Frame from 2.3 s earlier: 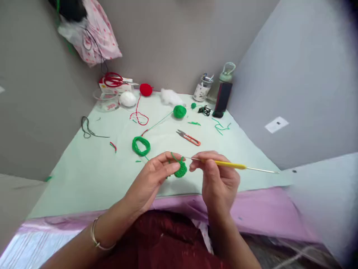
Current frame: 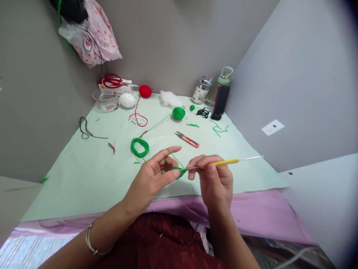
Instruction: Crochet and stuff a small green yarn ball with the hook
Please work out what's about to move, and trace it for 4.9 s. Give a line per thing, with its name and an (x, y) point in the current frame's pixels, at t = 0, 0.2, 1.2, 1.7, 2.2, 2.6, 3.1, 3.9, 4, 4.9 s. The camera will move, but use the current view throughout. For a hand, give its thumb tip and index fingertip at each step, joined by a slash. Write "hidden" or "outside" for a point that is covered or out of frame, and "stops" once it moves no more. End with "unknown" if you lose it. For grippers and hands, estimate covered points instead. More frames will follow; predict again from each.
yellow-handled crochet hook: (224, 163) (230, 186) (221, 179) (217, 158) (213, 197) (218, 166) (221, 161) (219, 193) (194, 202) (216, 162)
small green crocheted piece: (181, 173) (178, 170) (179, 169) (181, 170) (177, 167) (181, 171) (175, 163) (174, 165) (174, 167) (178, 167)
left hand: (183, 169)/(181, 148) (183, 167)/(180, 147) (181, 161)/(186, 155) (184, 170)/(185, 149) (185, 167)/(179, 144) (182, 166)/(183, 147) (177, 158)/(181, 148) (183, 165)/(179, 145) (187, 169)/(179, 142) (182, 163)/(181, 146)
right hand: (207, 162)/(197, 167) (202, 175)/(191, 173) (193, 167)/(187, 163) (203, 157)/(195, 160) (187, 176)/(179, 169) (199, 162)/(190, 162) (203, 157)/(194, 158) (190, 174)/(182, 166) (182, 176)/(174, 169) (199, 160)/(190, 162)

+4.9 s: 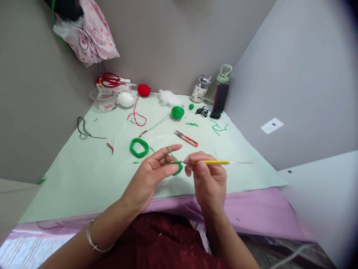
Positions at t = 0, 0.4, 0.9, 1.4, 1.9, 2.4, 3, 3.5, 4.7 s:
yellow-handled crochet hook: (215, 162) (214, 155) (191, 201) (213, 177) (215, 162) (222, 174) (214, 171) (212, 169) (219, 192)
right hand: (198, 160)/(188, 161) (203, 155)/(193, 160) (181, 173)/(172, 167) (186, 165)/(178, 161) (193, 158)/(187, 158) (195, 167)/(185, 162) (190, 164)/(181, 161) (191, 163)/(184, 162) (188, 176)/(180, 169)

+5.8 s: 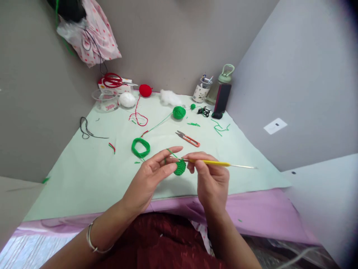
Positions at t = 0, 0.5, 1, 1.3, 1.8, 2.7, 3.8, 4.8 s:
yellow-handled crochet hook: (216, 163) (222, 165) (219, 164) (193, 196) (215, 166) (212, 153) (194, 201) (223, 188)
right hand: (194, 158)/(188, 157) (200, 164)/(189, 163) (199, 162)/(188, 163) (179, 172)/(174, 165) (192, 164)/(183, 163) (204, 151)/(194, 158) (183, 174)/(176, 167) (194, 176)/(185, 169)

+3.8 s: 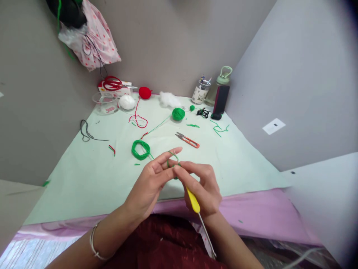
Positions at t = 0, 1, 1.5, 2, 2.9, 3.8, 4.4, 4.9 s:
yellow-handled crochet hook: (194, 203) (222, 190) (217, 165) (225, 171) (190, 202) (219, 167) (224, 170) (222, 166)
right hand: (182, 176)/(176, 169) (194, 178)/(184, 171) (201, 164)/(190, 165) (201, 166)/(195, 162) (182, 177)/(172, 172) (201, 164)/(194, 163) (202, 166)/(192, 162) (203, 164)/(194, 163)

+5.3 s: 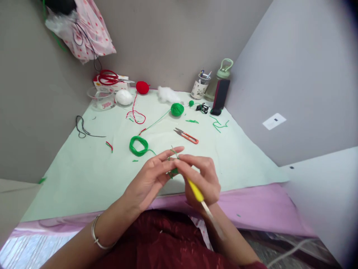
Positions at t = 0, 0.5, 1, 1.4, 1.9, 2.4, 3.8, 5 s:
yellow-handled crochet hook: (196, 192) (215, 154) (186, 199) (215, 166) (218, 161) (219, 154) (212, 163) (219, 164)
small green crocheted piece: (174, 170) (178, 167) (174, 162) (178, 166) (175, 165) (176, 166) (180, 167) (179, 168)
left hand: (180, 157)/(182, 147) (178, 162)/(180, 147) (182, 163)/(176, 141) (182, 162)/(180, 143) (178, 159)/(180, 146) (179, 164)/(179, 145) (182, 163)/(183, 148) (180, 162)/(178, 143)
right hand: (183, 168)/(177, 162) (200, 153)/(190, 155) (179, 175)/(170, 168) (195, 161)/(185, 159) (201, 159)/(195, 158) (205, 155)/(195, 157) (192, 159)/(185, 158) (201, 161)/(189, 159)

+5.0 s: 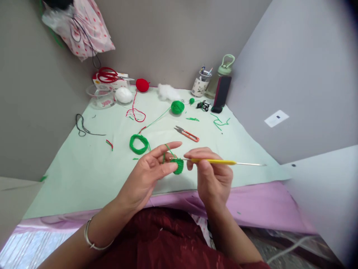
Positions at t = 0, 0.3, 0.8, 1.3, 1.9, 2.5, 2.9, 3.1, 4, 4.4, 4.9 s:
yellow-handled crochet hook: (219, 161) (190, 193) (219, 154) (225, 174) (224, 187) (198, 196) (217, 167) (191, 198) (218, 154) (221, 175) (220, 173)
small green crocheted piece: (178, 166) (175, 166) (180, 164) (174, 162) (176, 161) (175, 159) (172, 159) (171, 159) (174, 165) (170, 161) (168, 160)
left hand: (179, 160)/(177, 140) (181, 158)/(180, 143) (182, 160)/(181, 145) (177, 161)/(177, 146) (177, 160)/(175, 144) (177, 158)/(178, 144) (181, 161)/(179, 143) (180, 159)/(177, 140) (177, 162)/(179, 146) (173, 162)/(178, 149) (173, 155)/(175, 142)
right hand: (201, 159)/(189, 156) (180, 169)/(173, 162) (201, 153)/(192, 153) (197, 166)/(187, 160) (196, 172)/(187, 166) (183, 172)/(173, 167) (191, 163)/(182, 159) (178, 173)/(172, 165) (205, 155)/(192, 156) (197, 168)/(187, 161) (197, 166)/(189, 159)

